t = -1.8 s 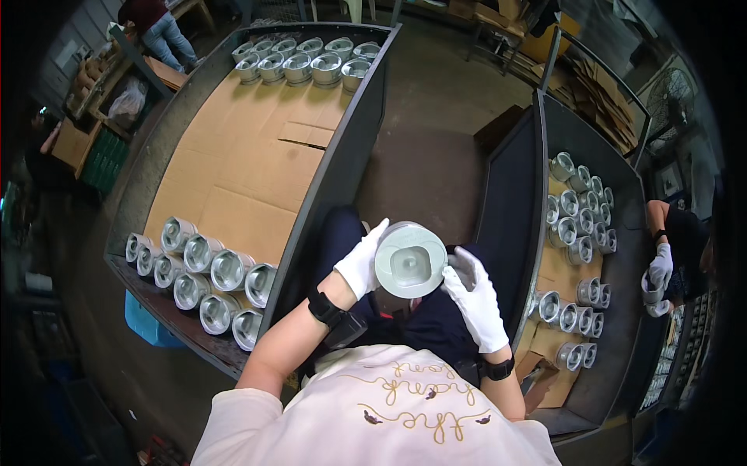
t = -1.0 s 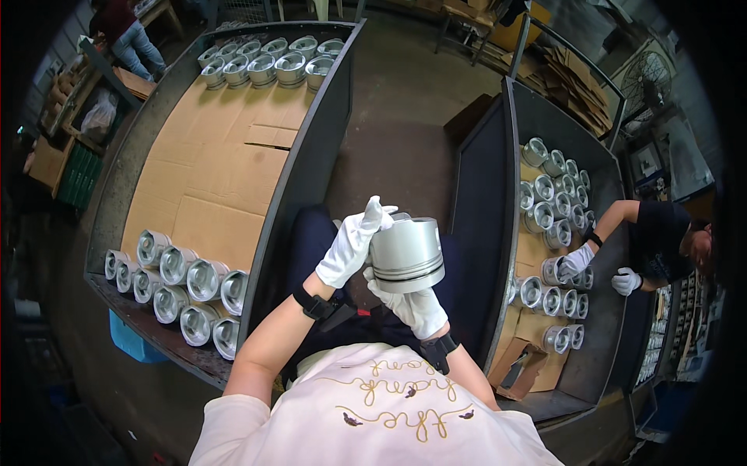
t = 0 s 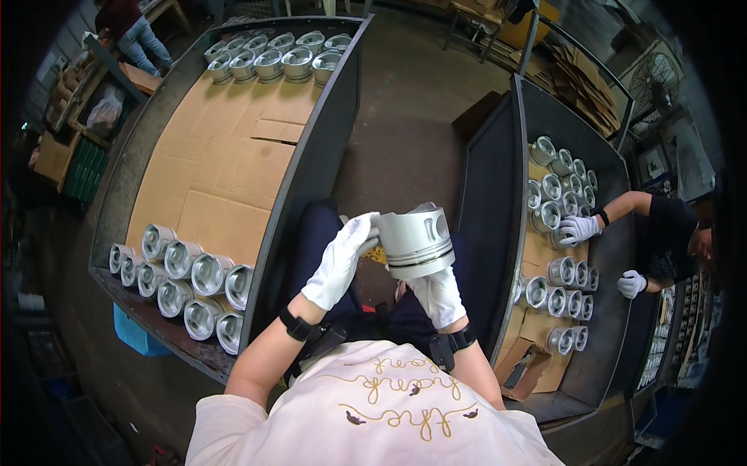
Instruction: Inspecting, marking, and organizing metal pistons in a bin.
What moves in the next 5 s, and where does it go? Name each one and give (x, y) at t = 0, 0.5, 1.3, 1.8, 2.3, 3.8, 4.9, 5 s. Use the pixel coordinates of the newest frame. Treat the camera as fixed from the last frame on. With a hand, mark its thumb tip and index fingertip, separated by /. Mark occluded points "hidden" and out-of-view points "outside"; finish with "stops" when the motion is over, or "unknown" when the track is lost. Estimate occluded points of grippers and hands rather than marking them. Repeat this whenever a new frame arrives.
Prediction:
silver metal piston: (416, 242) (399, 250) (386, 254) (399, 261) (384, 272) (380, 307) (380, 288) (381, 287)
black marker pen: hidden hidden hidden hidden hidden (421, 246) (453, 276) (451, 276)
left hand: (365, 223)/(380, 220) (372, 242)/(390, 228) (372, 219)/(407, 222) (384, 227)/(418, 241) (378, 241)/(416, 258) (383, 279)/(405, 283) (387, 278)/(399, 278) (388, 279)/(400, 278)
right hand: (426, 254)/(417, 234) (418, 266)/(450, 223) (403, 283)/(444, 231) (493, 243)/(511, 221) (518, 383)/(516, 386) (414, 226)/(424, 241) (442, 259)/(436, 273) (441, 260)/(434, 274)

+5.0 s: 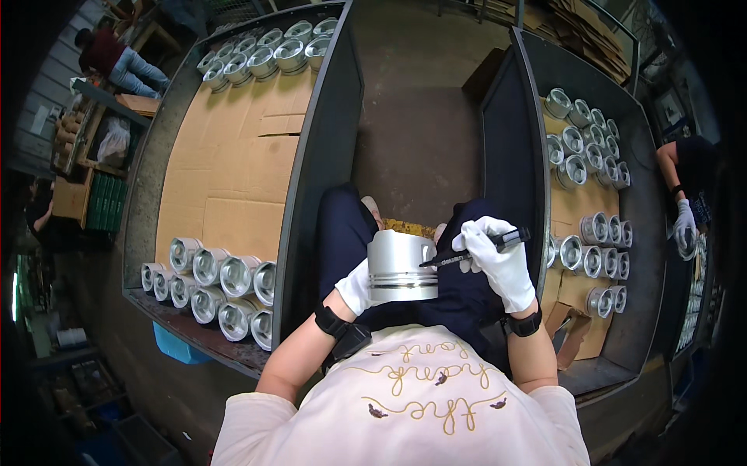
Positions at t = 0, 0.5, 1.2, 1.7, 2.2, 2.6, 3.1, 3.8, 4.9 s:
silver metal piston: (403, 267) (386, 259) (200, 407) (325, 362) (312, 343) (304, 343) (304, 343) hidden hidden
black marker pen: (474, 247) (494, 209) (428, 201) (454, 213) (511, 201) (484, 214) (431, 205) (432, 223) (591, 325)
left hand: (412, 257)/(424, 254) (394, 239)/(412, 237) (196, 413)/(192, 398) (327, 351)/(334, 346) (311, 345)/(320, 347) (319, 357)/(313, 356) (270, 386)/(267, 390) (399, 294)/(375, 234) (430, 276)/(436, 252)
right hand: (460, 231)/(456, 246) (497, 197)/(484, 191) (423, 189)/(415, 186) (445, 203)/(446, 196) (500, 192)/(503, 185) (475, 201)/(480, 198) (424, 191)/(422, 199) (408, 215)/(405, 228) (601, 325)/(591, 327)

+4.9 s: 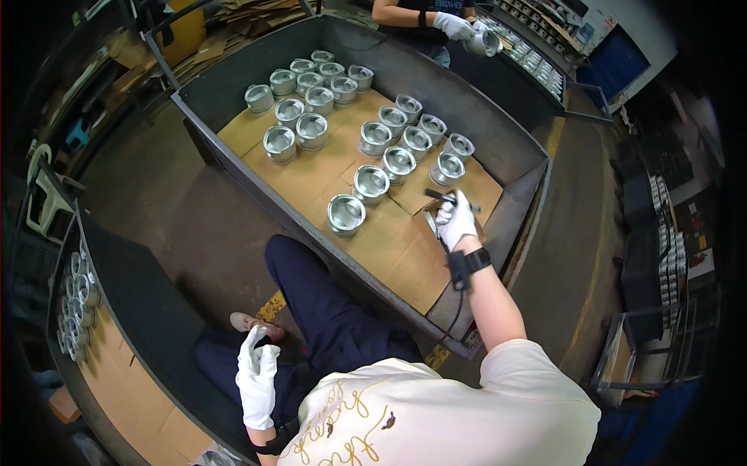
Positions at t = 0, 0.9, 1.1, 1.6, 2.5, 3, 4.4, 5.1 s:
silver metal piston: (279, 143) (279, 143) (277, 145) (286, 154) (235, 323) (219, 347) (223, 349) (220, 344)
left hand: (270, 351)/(258, 331) (263, 353)/(256, 342) (259, 359)/(252, 349) (259, 362)/(252, 354) (239, 357)/(230, 345) (201, 374)/(198, 361) (194, 366)/(201, 355) (196, 369)/(201, 351)
right hand: (459, 188)/(452, 202) (311, 153)/(310, 160) (278, 141)/(278, 144) (280, 150)/(283, 152) (247, 285)/(235, 301) (233, 322)/(224, 331) (240, 349)/(230, 355) (242, 346)/(226, 336)

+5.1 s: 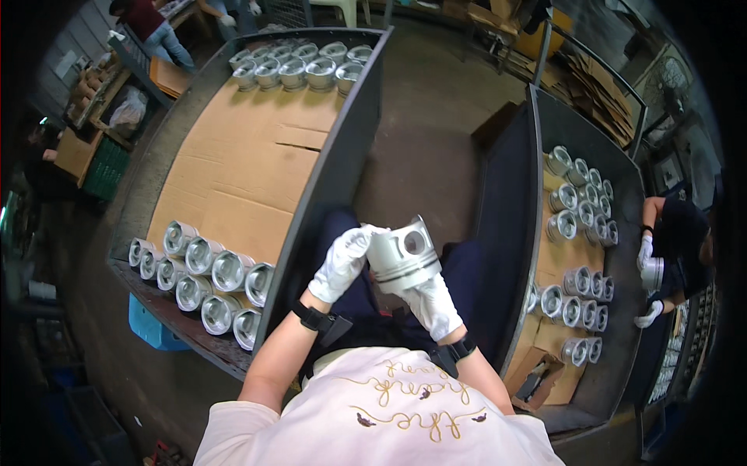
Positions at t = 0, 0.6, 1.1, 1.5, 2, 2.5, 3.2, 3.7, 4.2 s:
silver metal piston: (403, 255) (416, 261) (404, 250) (386, 263) (382, 256) (381, 264) (387, 280) (345, 286) (328, 275)
left hand: (367, 239)/(385, 237) (387, 249)/(393, 235) (374, 254)/(390, 244) (394, 266)/(404, 251) (362, 234)/(399, 235) (363, 238)/(395, 236) (381, 263)/(409, 267) (343, 265)/(367, 271) (318, 254)/(351, 261)
right hand: (408, 276)/(404, 255) (425, 274)/(415, 255) (422, 275)/(440, 233) (406, 290)/(423, 242) (413, 289)/(433, 242) (414, 279)/(432, 238) (450, 270)/(457, 246) (480, 282)/(490, 261) (541, 383)/(540, 383)

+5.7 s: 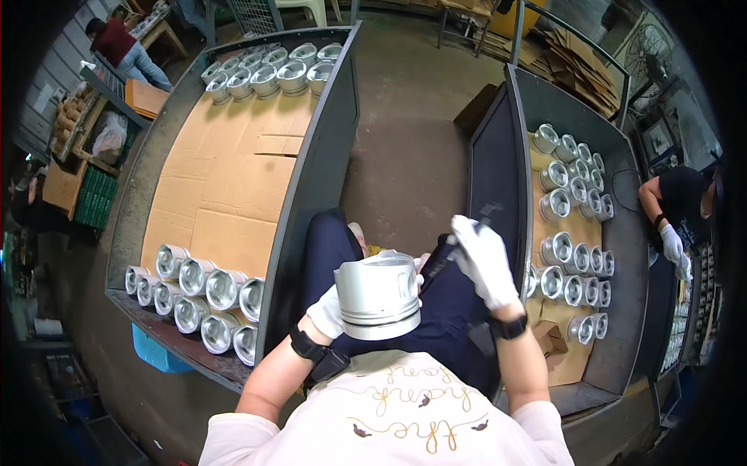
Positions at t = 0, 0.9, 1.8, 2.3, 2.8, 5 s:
silver metal piston: (378, 297) (372, 288) (340, 316) (263, 403) (239, 447) hidden
black marker pen: (460, 243) (476, 249) (426, 290) (283, 391) (238, 408) (493, 295)
left hand: (378, 262)/(411, 262) (370, 272)/(389, 265) (340, 298)/(364, 288) (246, 397)/(257, 378) (215, 439)/(206, 418) (339, 353)/(340, 317)
right hand: (458, 232)/(455, 240) (466, 239)/(457, 245) (434, 259)/(426, 276) (300, 349)/(289, 346) (270, 382)/(261, 376) (458, 280)/(444, 297)

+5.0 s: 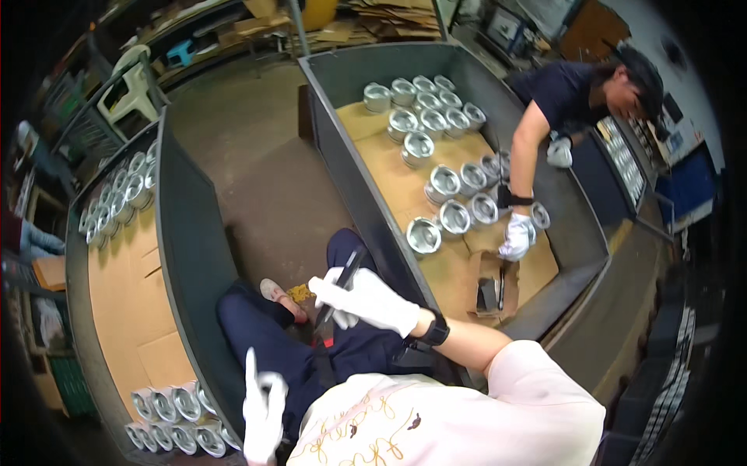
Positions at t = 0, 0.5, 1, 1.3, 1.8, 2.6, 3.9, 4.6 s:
silver metal piston: (402, 123) (402, 123) (402, 123) (402, 123) (402, 123) (402, 123) (406, 149) (281, 342)
black marker pen: (338, 285) (409, 263) (413, 269) (503, 272) (511, 247) hidden hidden hidden
left hand: (282, 398)/(263, 368) (386, 308)/(379, 263) (381, 314)/(364, 274) (328, 304)/(327, 290) (305, 309)/(308, 301) (301, 316)/(301, 311) (310, 316)/(306, 300) (262, 294)/(287, 290)
right hand: (321, 285)/(323, 306) (387, 262)/(388, 276) (413, 252)/(402, 272) (506, 272)/(494, 272) (448, 187)/(443, 185) (394, 156)/(392, 158) (447, 146)/(437, 145) (316, 329)/(309, 326)

